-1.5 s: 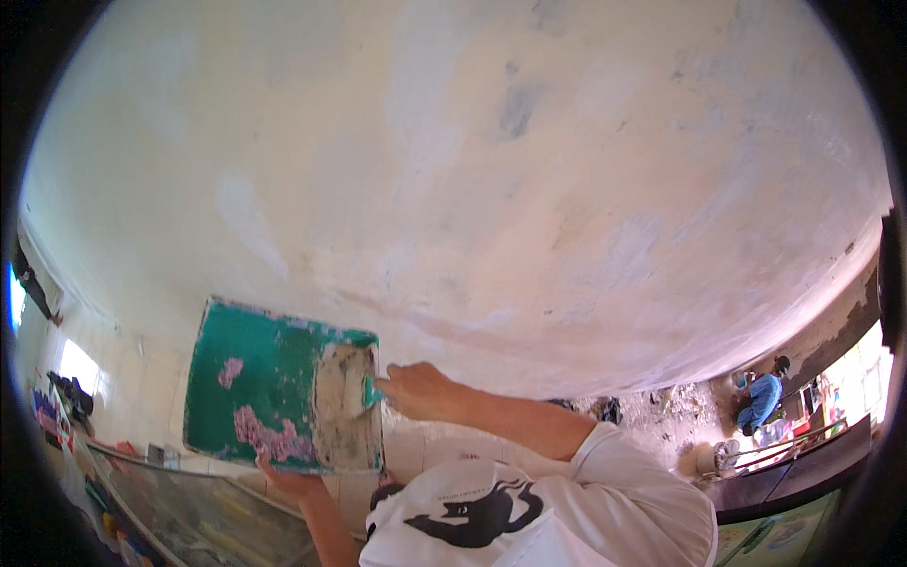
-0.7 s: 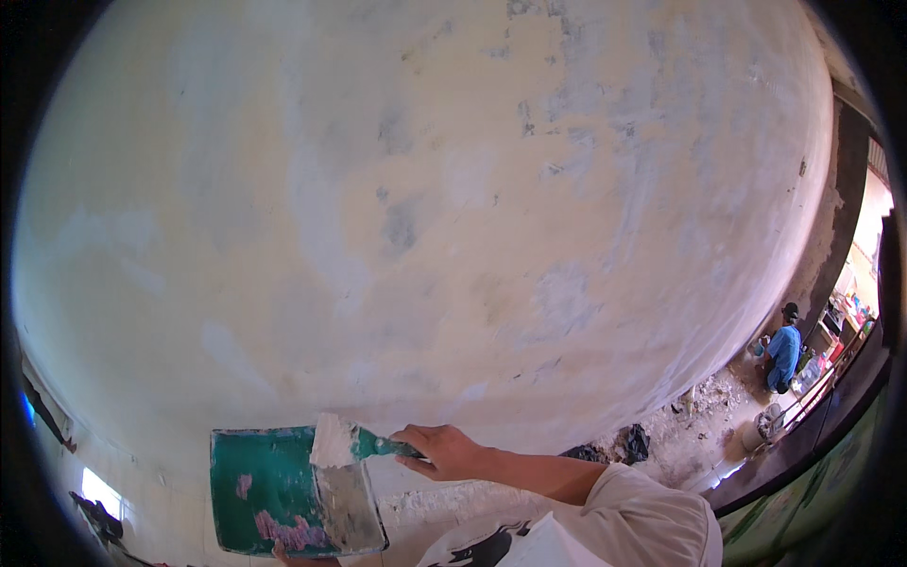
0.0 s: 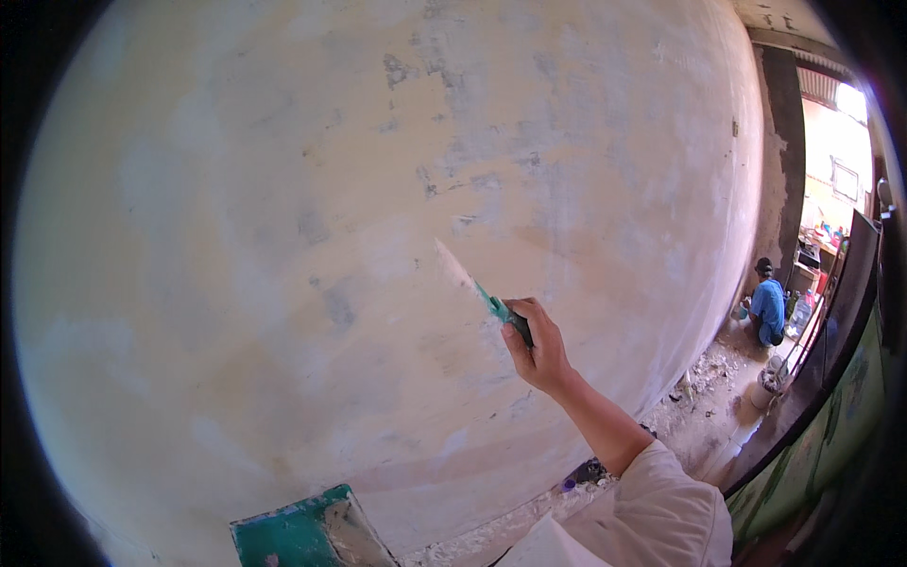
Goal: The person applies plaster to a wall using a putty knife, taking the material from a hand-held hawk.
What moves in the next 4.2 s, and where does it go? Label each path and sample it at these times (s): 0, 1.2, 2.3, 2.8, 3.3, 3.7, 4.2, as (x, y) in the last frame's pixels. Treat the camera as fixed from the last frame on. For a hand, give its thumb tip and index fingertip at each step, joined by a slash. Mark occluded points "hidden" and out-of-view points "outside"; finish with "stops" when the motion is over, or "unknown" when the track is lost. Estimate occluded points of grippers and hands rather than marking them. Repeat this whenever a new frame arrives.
green plastic plaster tray: (305, 539) (289, 548) (280, 544) (282, 544) (285, 543) stops
green-handled putty knife: (490, 301) (497, 177) (505, 196) (491, 223) (485, 223) (457, 231) (461, 211)
right hand: (505, 325)/(508, 306) (502, 214)/(506, 179) (502, 237)/(518, 196) (492, 260)/(505, 219) (480, 261)/(497, 220) (453, 270)/(469, 231) (452, 259)/(470, 218)

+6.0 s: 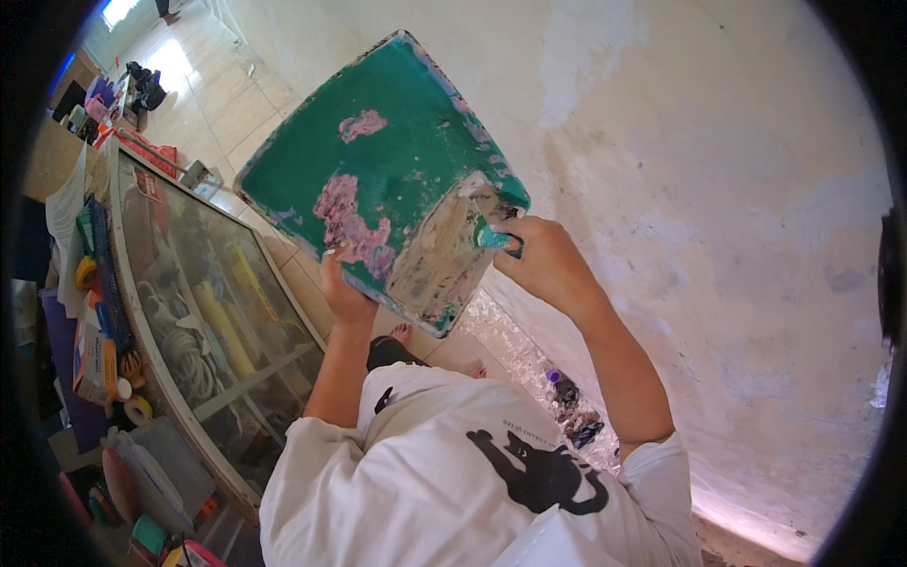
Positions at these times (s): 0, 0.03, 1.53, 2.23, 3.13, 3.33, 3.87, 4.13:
green plastic plaster tray: (383, 184) (383, 185) (387, 182) (384, 178) (406, 192) (398, 199) (394, 203) (405, 198)
green-handled putty knife: (485, 235) (487, 237) (771, 352) (859, 402) (836, 396) (871, 369) hidden (826, 322)
left hand: (333, 250)/(347, 234) (335, 249)/(348, 231) (314, 224)/(326, 191) (297, 226)/(317, 194) (321, 245)/(335, 193) (319, 259)/(331, 203) (312, 263)/(324, 208) (320, 257)/(332, 204)
right hand: (500, 260)/(502, 237) (501, 260)/(503, 235) (746, 385)/(755, 365) (840, 420)/(830, 410) (819, 411)/(805, 393) (849, 385)/(834, 367) (865, 357)/(850, 342) (807, 346)/(788, 336)

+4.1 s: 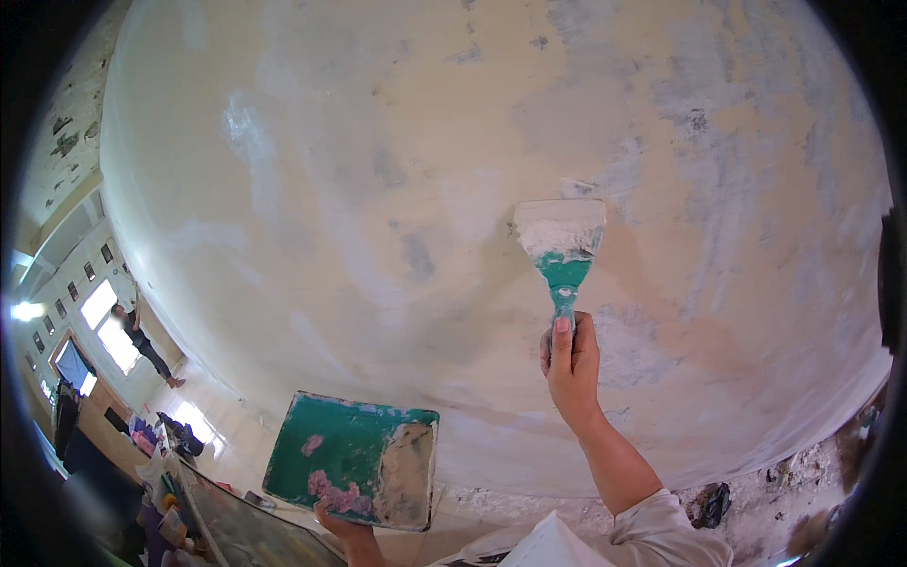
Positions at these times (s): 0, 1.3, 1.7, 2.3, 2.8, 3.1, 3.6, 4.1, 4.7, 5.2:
green-handled putty knife: (564, 275) (603, 284) (632, 124) (616, 150) (524, 370) (448, 436) (421, 457) (428, 471) (411, 472) (421, 451)
left hand: (323, 499)/(322, 477) (321, 502)/(319, 476) (319, 505)/(319, 478) (320, 505)/(322, 479) (320, 507)/(318, 479) (326, 508)/(327, 486) (332, 509)/(333, 491) stops
right hand: (564, 311)/(558, 326) (602, 327)/(592, 338) (635, 176)/(622, 210) (620, 205)/(610, 239) (542, 404)/(541, 406) (480, 442)/(481, 437) (429, 452)/(440, 448) (437, 462)/(448, 463) (415, 463)/(430, 471) (434, 442)/(442, 446)

